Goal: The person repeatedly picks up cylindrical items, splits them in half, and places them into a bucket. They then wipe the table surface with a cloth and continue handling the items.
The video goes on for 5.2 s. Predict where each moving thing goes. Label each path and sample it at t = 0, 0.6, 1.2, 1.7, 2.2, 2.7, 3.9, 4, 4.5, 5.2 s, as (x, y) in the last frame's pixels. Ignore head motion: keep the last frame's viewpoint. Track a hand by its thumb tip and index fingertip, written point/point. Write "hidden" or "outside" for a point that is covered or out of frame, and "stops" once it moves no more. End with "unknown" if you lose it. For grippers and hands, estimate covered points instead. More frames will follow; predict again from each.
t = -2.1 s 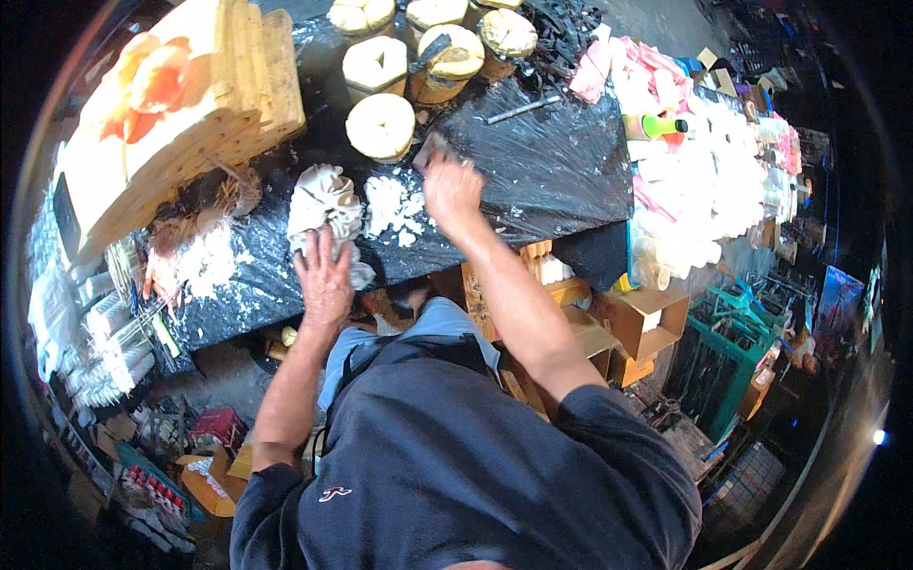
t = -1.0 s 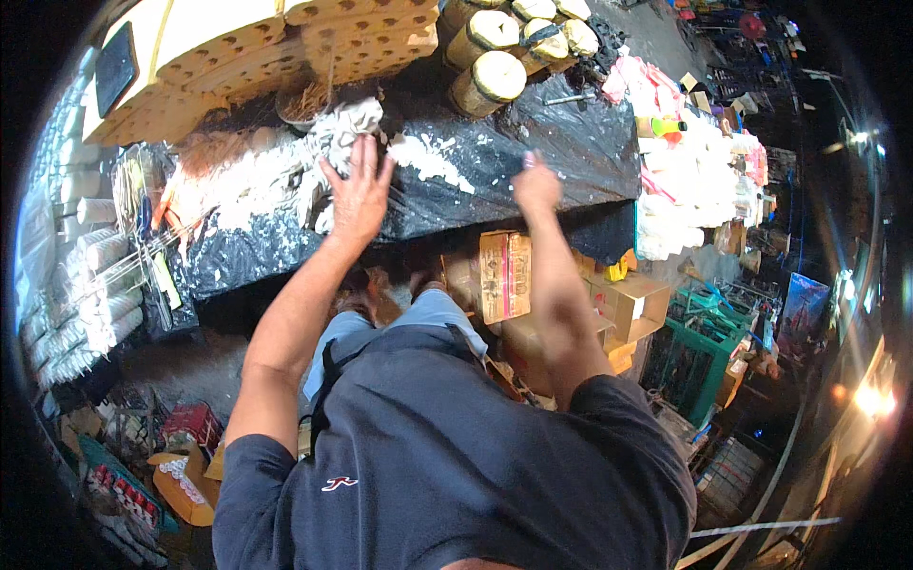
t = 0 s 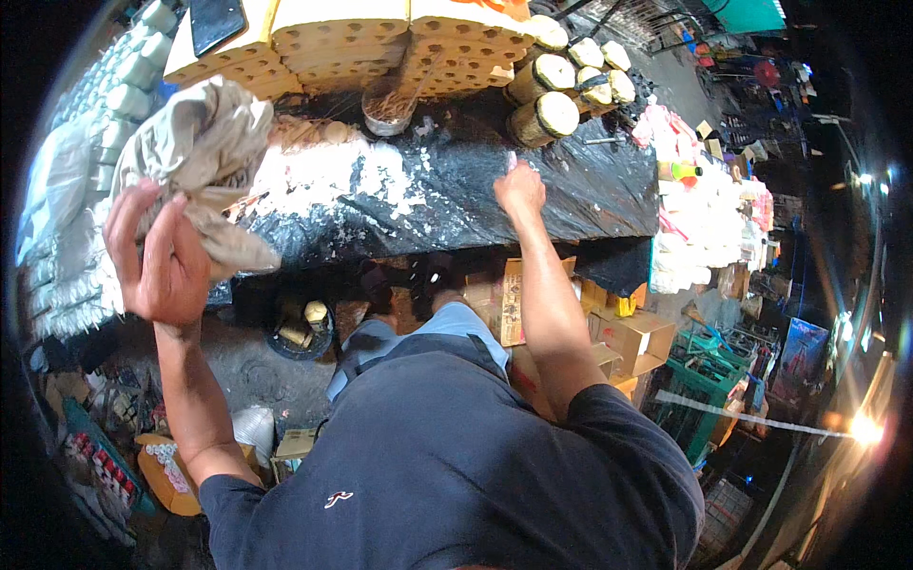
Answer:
off-white cloth rag: (197, 160) (454, 210) (578, 119) (539, 138) (597, 183) (552, 208) (567, 189) (618, 189) (559, 184) (594, 182)
yellow cylindrical mold with black bands: (545, 118) (545, 118) (545, 118) (535, 120) (550, 119) (547, 128) (585, 118) (603, 135) (647, 105) (647, 125)
flat scraper with pink grip: (511, 161) (561, 195) (607, 188) stops
left hand: (167, 207)/(176, 196) (426, 238)/(447, 230) (495, 146)/(499, 111) (519, 142)/(511, 111) (545, 149)/(528, 100) (532, 120)/(517, 108) (573, 146)/(542, 93) (589, 165)/(560, 91) (592, 50)/(610, 63) (594, 71)/(611, 76)
right hand: (492, 174)/(501, 172) (560, 193)/(577, 186) (553, 137)/(568, 123) (536, 169)/(535, 154) (605, 192)/(615, 175) (564, 232)/(562, 206) (582, 207)/(581, 175) (614, 195)/(615, 152) (570, 189)/(577, 163) (618, 181)/(625, 174)

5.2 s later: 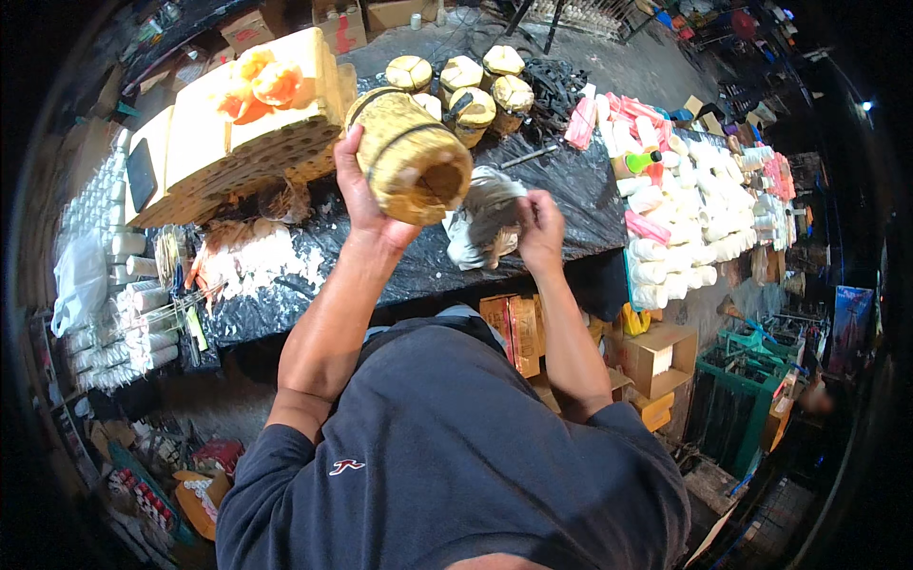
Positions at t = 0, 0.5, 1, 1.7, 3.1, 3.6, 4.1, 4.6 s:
off-white cloth rag: (482, 217) (460, 257) (473, 228) (474, 227) (328, 239) (409, 257) (574, 221) (580, 210)
yellow cylindrical mold with black bands: (408, 157) (425, 168) (401, 186) (351, 233) (273, 295) (349, 223) (421, 168) (422, 162)
left hand: (354, 126)/(404, 109) (460, 189)/(406, 140) (422, 215)/(378, 173) (372, 262)/(325, 226) (303, 318)/(256, 273) (370, 251)/(326, 204) (439, 190)/(398, 156) (448, 185)/(402, 152)
right hand: (512, 207)/(520, 195) (508, 207)/(490, 195) (498, 172)/(516, 162) (457, 234)/(446, 206) (338, 258)/(345, 223) (409, 269)/(424, 243) (589, 213)/(608, 197) (508, 190)/(500, 171)

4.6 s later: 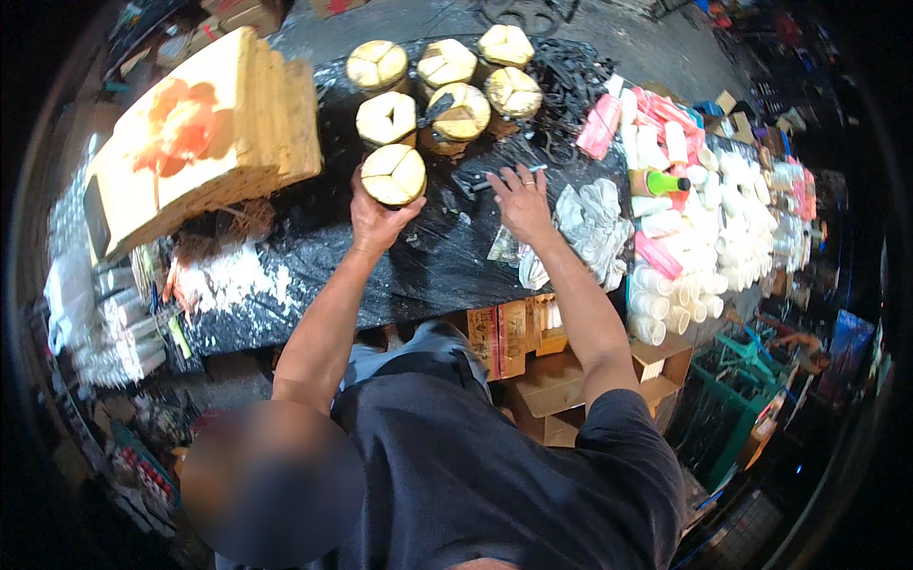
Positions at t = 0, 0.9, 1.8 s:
left hand: (426, 201)/(372, 159) (337, 407)/(326, 401) (306, 352)/(294, 359)
right hand: (502, 199)/(495, 176) (388, 356)/(375, 346) (321, 355)/(307, 339)

